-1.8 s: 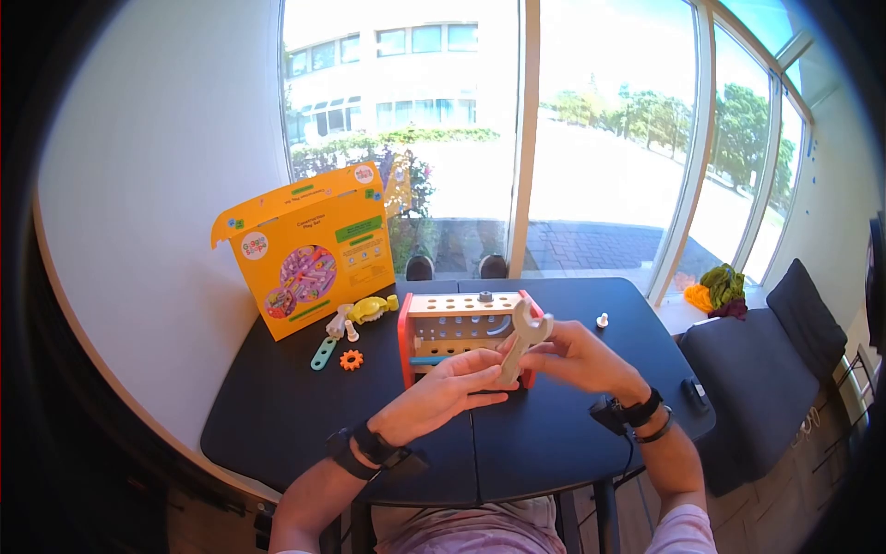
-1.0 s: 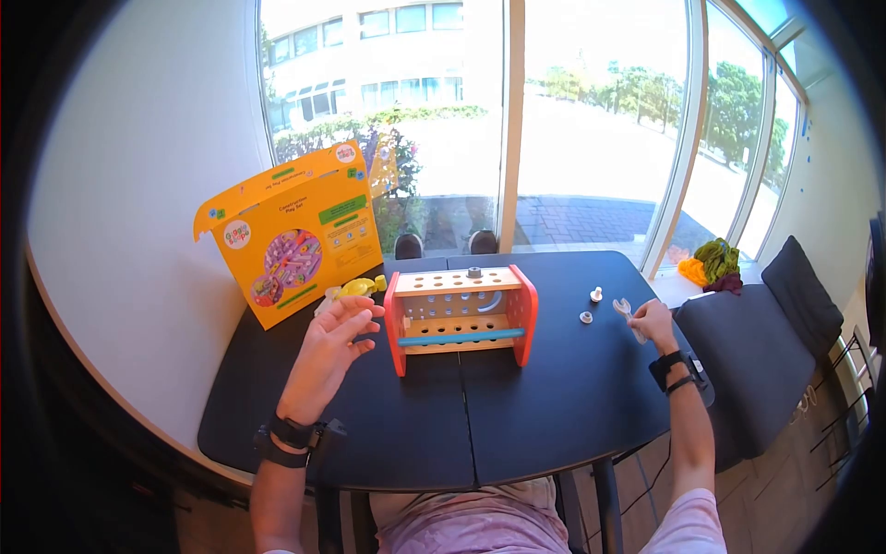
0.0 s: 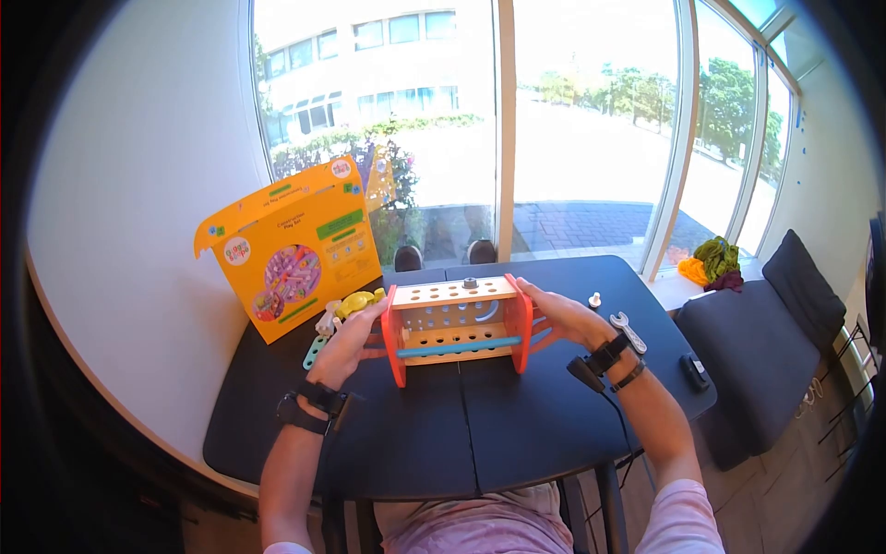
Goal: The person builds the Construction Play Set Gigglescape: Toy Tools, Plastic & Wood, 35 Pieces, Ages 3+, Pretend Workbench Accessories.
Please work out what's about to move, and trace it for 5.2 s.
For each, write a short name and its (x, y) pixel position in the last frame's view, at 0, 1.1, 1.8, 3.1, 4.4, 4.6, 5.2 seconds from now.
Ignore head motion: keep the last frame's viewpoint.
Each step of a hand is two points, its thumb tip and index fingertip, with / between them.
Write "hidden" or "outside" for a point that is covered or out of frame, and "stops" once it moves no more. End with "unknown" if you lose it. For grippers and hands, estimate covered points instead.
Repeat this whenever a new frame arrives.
orange gear: (341, 356) (341, 356) (341, 356) (341, 356) (341, 356) (347, 353) (378, 353)
long white toy bolt: (338, 327) (338, 327) (338, 327) (342, 328) (450, 417) (456, 410) (458, 382)
left hand: (387, 303)/(395, 307) (400, 356)/(399, 337) (359, 351)/(353, 327) (333, 326)/(334, 320) (348, 352)/(341, 330) (348, 365)/(343, 343) (384, 350)/(382, 337)
right hand: (521, 277)/(514, 311) (516, 338)/(519, 316) (542, 344)/(537, 334) (541, 372)/(536, 369) (478, 434)/(456, 430) (483, 428)/(463, 423) (473, 398)/(462, 385)

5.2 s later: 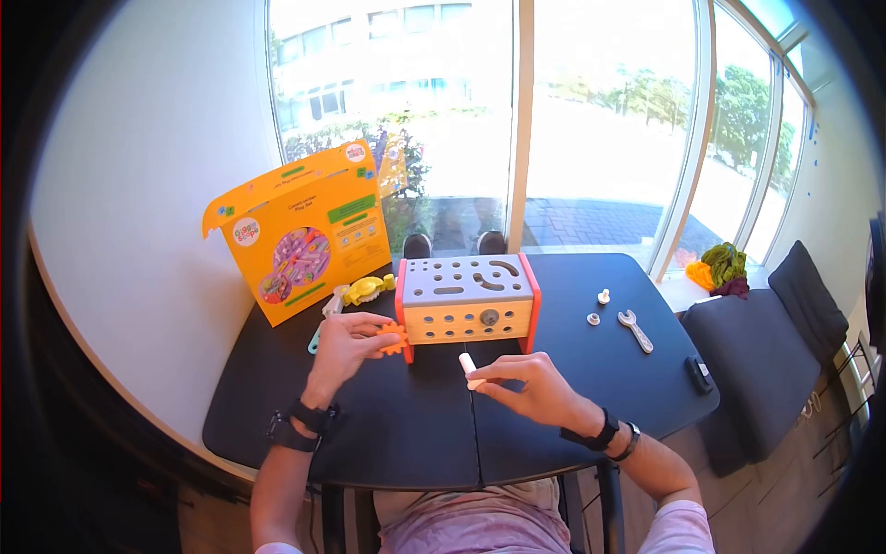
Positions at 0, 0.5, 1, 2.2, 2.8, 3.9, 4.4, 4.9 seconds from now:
orange gear: (392, 338) (448, 328) (446, 325) (447, 317) (449, 325) stops
long white toy bolt: (471, 371) (458, 349) (451, 337) stops
short white toy bolt: (604, 296) (604, 296) (604, 296) (604, 296) (604, 296) hidden (537, 264) (518, 277)
left hand: (394, 337)/(392, 323) (435, 326)/(437, 320) (436, 323)/(435, 316) (429, 302)/(428, 278) stops
right hand: (484, 389)/(473, 375) (467, 365)/(461, 351) (459, 350)/(452, 338) (455, 327)/(467, 317) (488, 364)/(507, 370) (605, 297)/(600, 290) (537, 270)/(528, 260) (523, 283)/(512, 269)

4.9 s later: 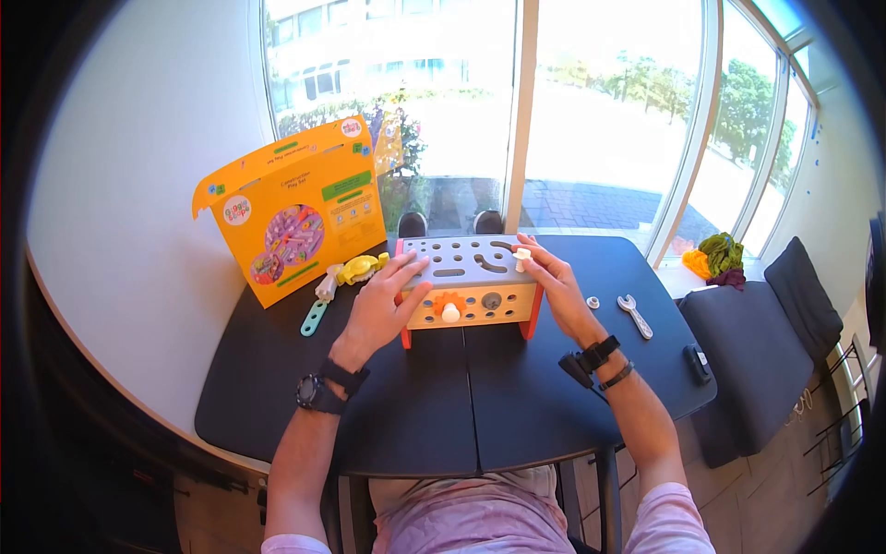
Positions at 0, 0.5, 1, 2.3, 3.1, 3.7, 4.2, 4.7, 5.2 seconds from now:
right hand: (525, 264)/(513, 249) (524, 258)/(524, 264) (520, 258)/(531, 260) (522, 267)/(531, 267) (518, 269)/(528, 263) (516, 271)/(532, 258) (536, 273)/(538, 265) (544, 259)/(538, 256) (539, 273)/(537, 256)

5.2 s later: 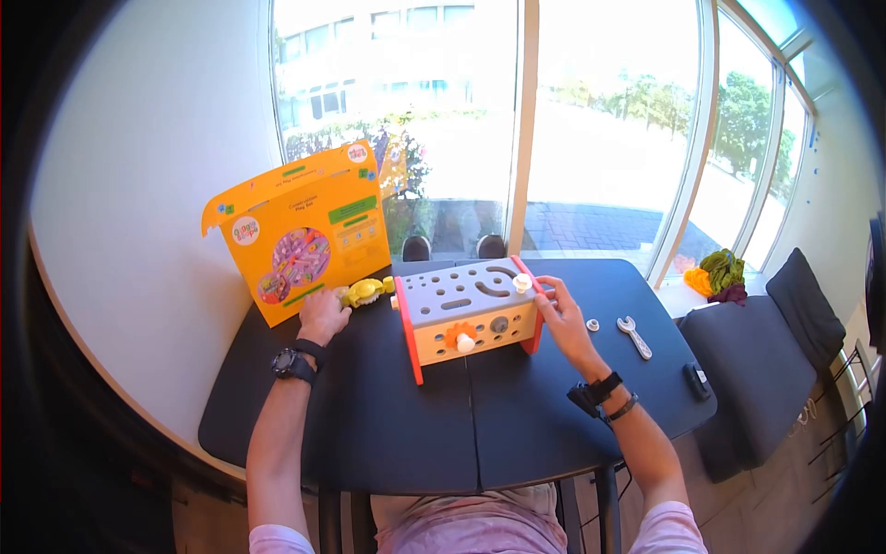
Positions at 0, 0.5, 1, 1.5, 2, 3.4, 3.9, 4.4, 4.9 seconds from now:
wooden toy workbench with red sides: (467, 313) (467, 314) (467, 315) (468, 315) (468, 312) (471, 294) stops
yellow toy circular saw: (361, 294) (364, 269) (416, 236) (412, 257) (416, 255) (442, 240) stops
left hand: (345, 311)/(332, 301) (341, 300)/(328, 298) (417, 269)/(415, 260) (418, 282)/(414, 268) (408, 285)/(403, 275) (449, 368)/(447, 343) (452, 365)/(451, 338) (450, 367)/(450, 338) (378, 351)/(361, 329)
right hand: (538, 297)/(537, 281) (536, 307)/(538, 287) (536, 308)/(538, 287) (537, 308)/(537, 287) (537, 300)/(534, 283) (532, 256)/(524, 248) (526, 249)/(518, 241) (526, 251)/(518, 244) (535, 252)/(535, 246)

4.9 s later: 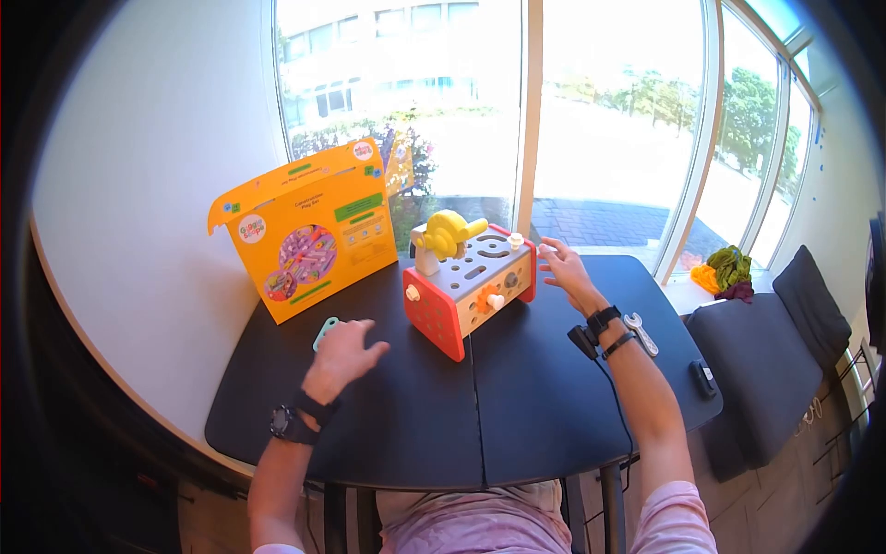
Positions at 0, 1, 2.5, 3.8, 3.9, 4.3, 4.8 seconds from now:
teal three-hole strip: (325, 331) (444, 286) (455, 280) stops
small gray toy nut: (600, 320) (600, 320) (600, 320) (519, 339) (500, 342) (483, 337) (483, 337)
left hand: (384, 347)/(367, 325) (430, 295)/(429, 276) (426, 290)/(431, 275) (396, 343)/(398, 332) (402, 350)/(404, 339) (429, 381)/(432, 367) (435, 403)/(443, 364)
right hand: (541, 247)/(541, 242) (479, 284)/(474, 269) (485, 277)/(479, 262) (527, 344)/(520, 340) (509, 348)/(500, 344) (495, 347)/(483, 337) (607, 315)/(593, 307)

